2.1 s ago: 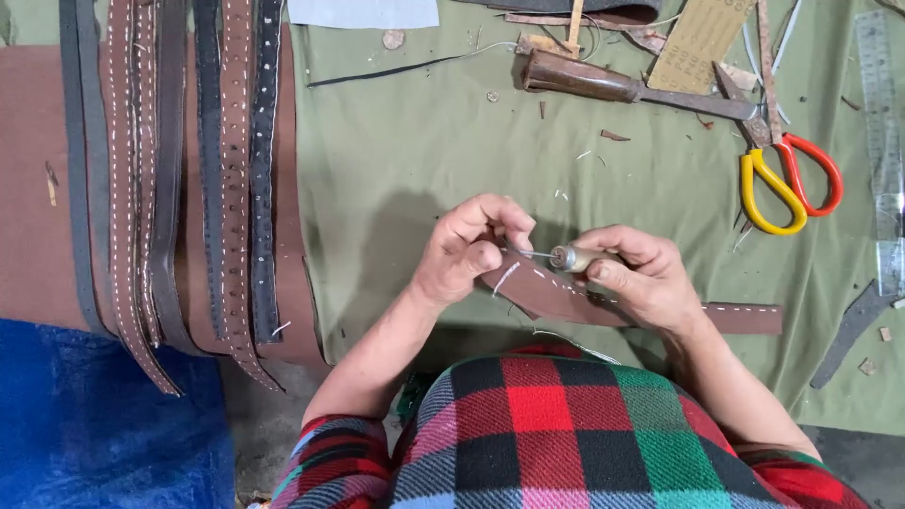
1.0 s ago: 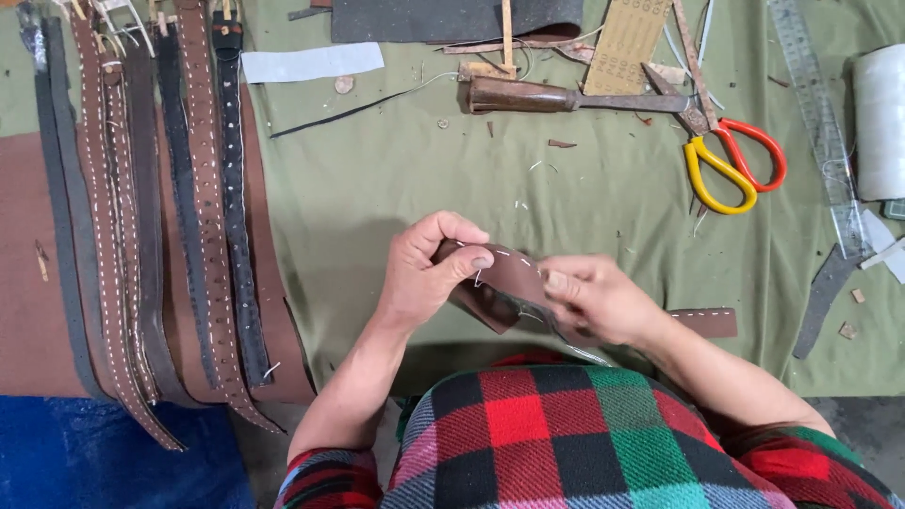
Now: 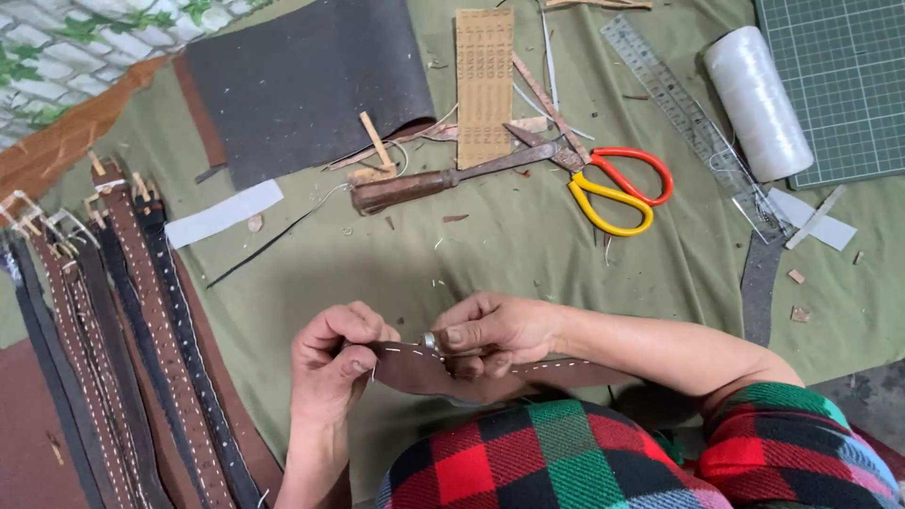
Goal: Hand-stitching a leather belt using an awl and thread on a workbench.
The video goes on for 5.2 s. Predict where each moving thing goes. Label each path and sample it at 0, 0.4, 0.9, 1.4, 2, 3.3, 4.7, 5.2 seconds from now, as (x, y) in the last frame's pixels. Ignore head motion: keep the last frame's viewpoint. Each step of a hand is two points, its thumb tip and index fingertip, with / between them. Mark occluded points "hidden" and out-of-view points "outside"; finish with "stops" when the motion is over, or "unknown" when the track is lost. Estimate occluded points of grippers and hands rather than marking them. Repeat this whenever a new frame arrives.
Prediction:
brown leather belt strip with white stitching: (431, 373) (425, 323) (424, 320) (431, 331) (447, 325) (478, 300) (457, 307) (461, 311)
stitching awl: (441, 342) (447, 308) (441, 289) (430, 297) hidden hidden hidden hidden
white stitching thread: (372, 372) (389, 322) (401, 317) (410, 331) (434, 314) (450, 301) (443, 294) (452, 293)
left hand: (366, 358)/(366, 339) (383, 298)/(379, 296) (397, 304)/(395, 296) (402, 325)/(407, 311) (433, 297)/(428, 284) (437, 294)/(433, 284) (432, 286)/(428, 277) (434, 288)/(433, 272)
right hand: (450, 340)/(451, 354) (453, 319)/(430, 304) (448, 305)/(435, 278) (446, 306)/(423, 282) (447, 286)/(430, 265) (450, 261)/(430, 275) (462, 295)/(445, 277) (451, 290)/(440, 279)

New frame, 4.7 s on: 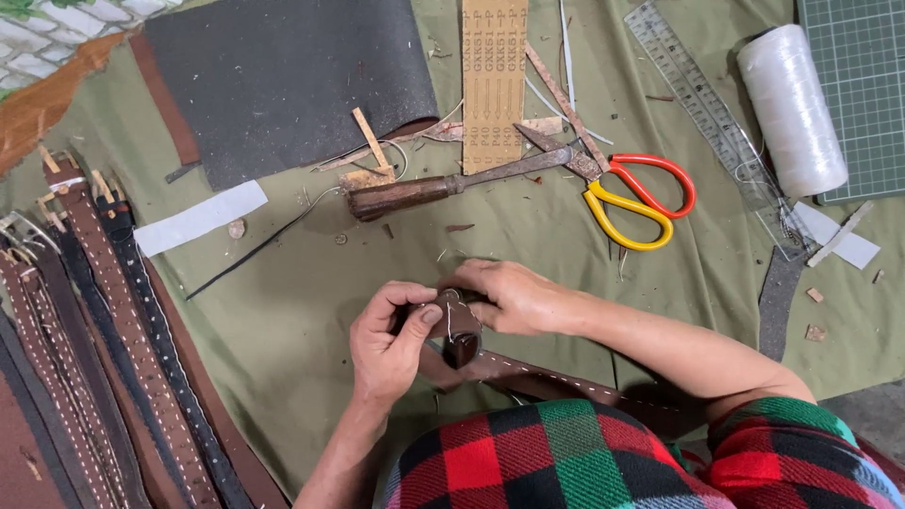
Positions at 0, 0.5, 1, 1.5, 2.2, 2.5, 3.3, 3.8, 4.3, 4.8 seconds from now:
brown leather belt strip with white stitching: (462, 328) (467, 334) (462, 312) (464, 326) (460, 341) (458, 337) (457, 336) (447, 335) (447, 308) (442, 328)
white stitching thread: (448, 317) (459, 319) (473, 293) (447, 315) (429, 332) (425, 331) (431, 325) (406, 318) (380, 340) (393, 313)
left hand: (436, 309)/(432, 298) (440, 314)/(439, 296) (404, 320)/(398, 308) (439, 327)/(429, 325) (428, 346)/(418, 326) (400, 340)/(402, 332) (419, 308)/(420, 313) (397, 326)/(399, 329) (323, 402)/(344, 408) (409, 345)/(389, 308)
right hand: (467, 312)/(448, 291) (454, 306)/(442, 294) (455, 298)/(440, 285) (448, 303)/(437, 288) (450, 310)/(431, 299) (449, 308)/(432, 296) (450, 310)/(438, 298) (458, 304)/(446, 284) (452, 308)/(447, 295) (456, 326)/(446, 312)

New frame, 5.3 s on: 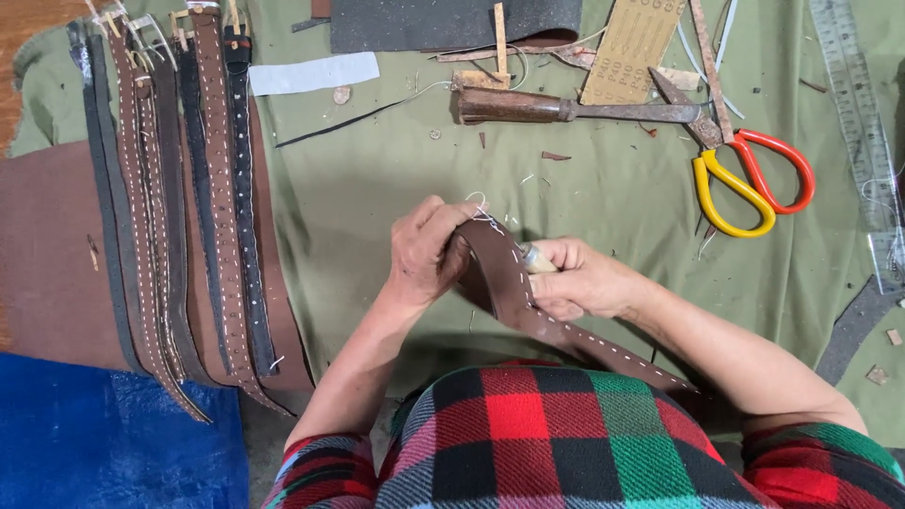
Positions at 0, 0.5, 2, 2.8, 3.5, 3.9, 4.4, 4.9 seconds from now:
brown leather belt strip with white stitching: (506, 280) (502, 282) (495, 276) (480, 276) (490, 275) (493, 280) (488, 281) (479, 284)
white stitching thread: (481, 211) (474, 214) (394, 173) (464, 232) (469, 240) (470, 249) (461, 255) (454, 249)
left hand: (467, 223)/(481, 217) (462, 228)/(474, 213) (328, 178)/(315, 153) (442, 232)/(454, 202) (449, 236)/(455, 227) (455, 243)/(462, 234) (439, 251)/(444, 223) (442, 252)/(447, 251)
right hand: (525, 289)/(539, 293) (525, 296)/(546, 298) (529, 266)/(536, 258) (553, 253)/(539, 276) (559, 253)/(552, 280) (555, 256)/(550, 285) (552, 256)/(548, 283) (548, 260)/(547, 283)

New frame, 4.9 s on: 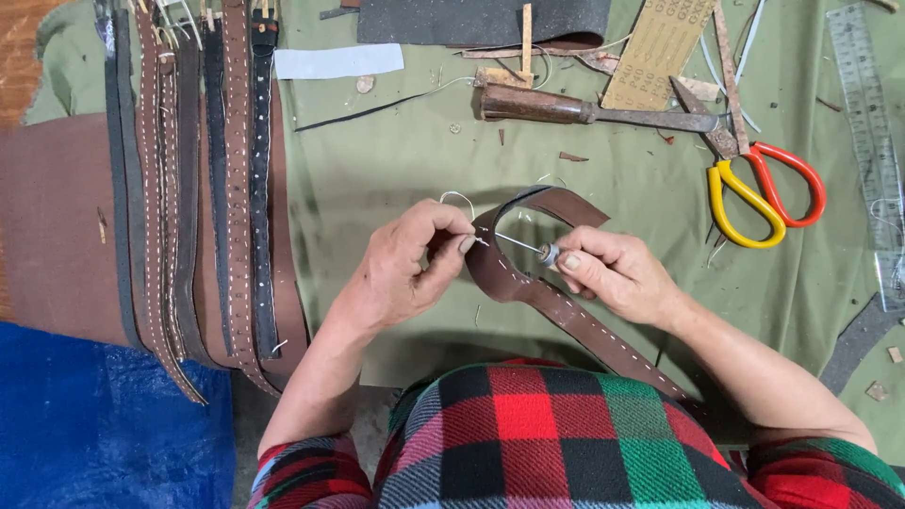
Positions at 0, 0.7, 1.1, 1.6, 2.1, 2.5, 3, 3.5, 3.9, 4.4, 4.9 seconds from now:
brown leather belt strip with white stitching: (495, 273) (487, 271) (487, 267) (491, 262) (490, 259) (508, 253) (499, 252) stops
stitching awl: (550, 254) (546, 258) (546, 252) (545, 247) (542, 246) (549, 232) (545, 235) (542, 233) stops
white stitching thread: (475, 235) (480, 234) (478, 230) (479, 224) (471, 226) (483, 208) (480, 206) (484, 194) stops
left hand: (463, 237)/(469, 236) (467, 217)/(476, 219) (465, 221)/(469, 222) (468, 229)/(469, 229) (440, 224)/(443, 236) (489, 231)/(475, 212) (468, 212)/(466, 200) (473, 193)/(474, 190) (469, 190)/(471, 191) (473, 199)/(473, 191) (474, 204)/(479, 193)
right hand: (564, 254)/(560, 278) (560, 262)/(556, 278) (560, 256)/(555, 277) (557, 250)/(552, 262) (554, 250)/(549, 260) (564, 234)/(555, 246) (556, 239)/(550, 251) (553, 237)/(551, 250) (553, 233)/(552, 248) (552, 233)/(552, 246) (551, 225)/(550, 240)

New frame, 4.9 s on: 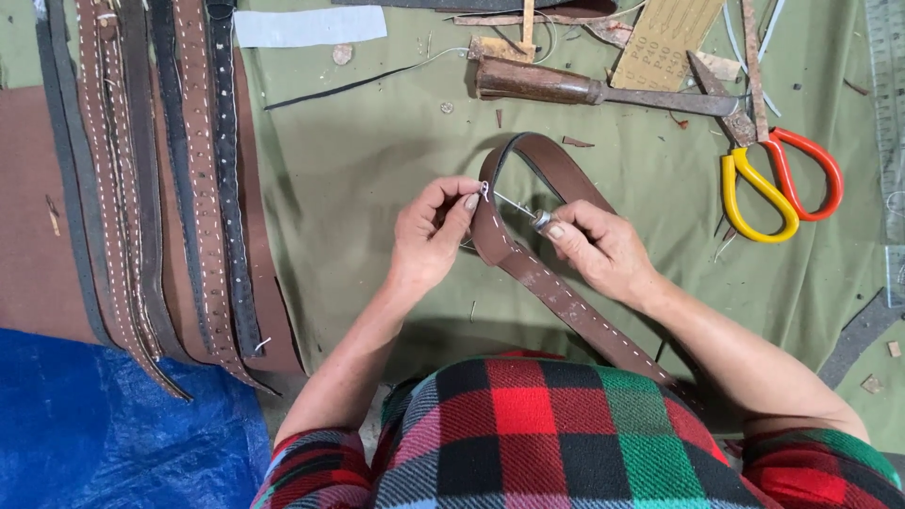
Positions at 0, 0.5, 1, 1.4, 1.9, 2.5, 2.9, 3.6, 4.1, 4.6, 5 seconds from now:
brown leather belt strip with white stitching: (493, 245) (501, 239) (472, 232) (472, 230) (471, 231) (460, 237) (453, 244) (458, 246) (464, 256) (463, 249) (470, 255)
stitching awl: (543, 222) (545, 209) (536, 218) (540, 216) (535, 219) (519, 229) (527, 233) (551, 212) (554, 206) (541, 220) (558, 202)
white stitching thread: (484, 188) (490, 173) (478, 185) (478, 184) (476, 188) (466, 198) (463, 205) (469, 197) (475, 206) (471, 197) (485, 211)
left hand: (470, 198)/(475, 186) (482, 192)/(483, 184) (475, 179)/(481, 188) (467, 166)/(474, 181) (465, 165)/(471, 180) (456, 169)/(462, 191) (454, 176)/(460, 196) (476, 199)/(475, 208) (479, 212)/(483, 213) (475, 203)/(480, 201) (487, 214)/(491, 211)
right hand: (553, 222)/(551, 236) (554, 215)/(551, 226) (543, 232)/(548, 223) (537, 238)/(552, 215) (530, 235)/(534, 217) (513, 236)/(520, 240) (520, 242)/(527, 235) (536, 222)/(551, 196) (541, 215)/(563, 194) (535, 233)/(537, 206) (548, 208)/(561, 185)

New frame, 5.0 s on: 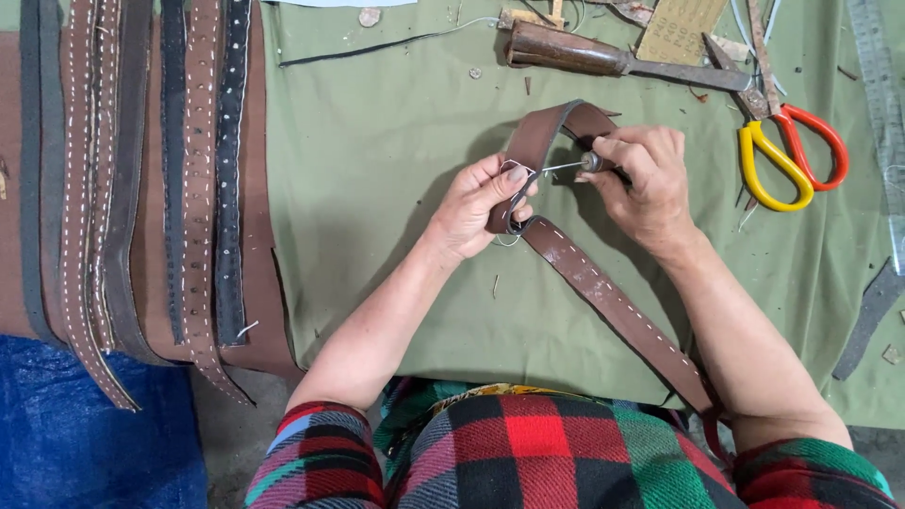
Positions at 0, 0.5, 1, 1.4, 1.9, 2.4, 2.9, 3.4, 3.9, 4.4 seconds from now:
stitching awl: (591, 163) (585, 164) (569, 180) (572, 192) (591, 181) (592, 180) (575, 181) (566, 182) stops
white stitching thread: (519, 167) (508, 158) (500, 151) (508, 154) (522, 169) (522, 167) (507, 154) (499, 240) stops
left hand: (523, 169)/(524, 168) (510, 157)/(512, 158) (504, 152)/(506, 152) (513, 155)/(516, 155) (522, 165)/(527, 164) (519, 161)/(526, 154) (524, 163)/(501, 150) (513, 156)/(513, 156) (514, 151)/(503, 163) (510, 150)/(505, 168)
right hand: (579, 172)/(597, 142) (576, 180)/(593, 145) (570, 197)/(571, 165) (562, 215)/(564, 168) (599, 189)/(590, 173) (599, 179)/(587, 168) (563, 199)/(568, 163) (556, 202)/(562, 165) stops

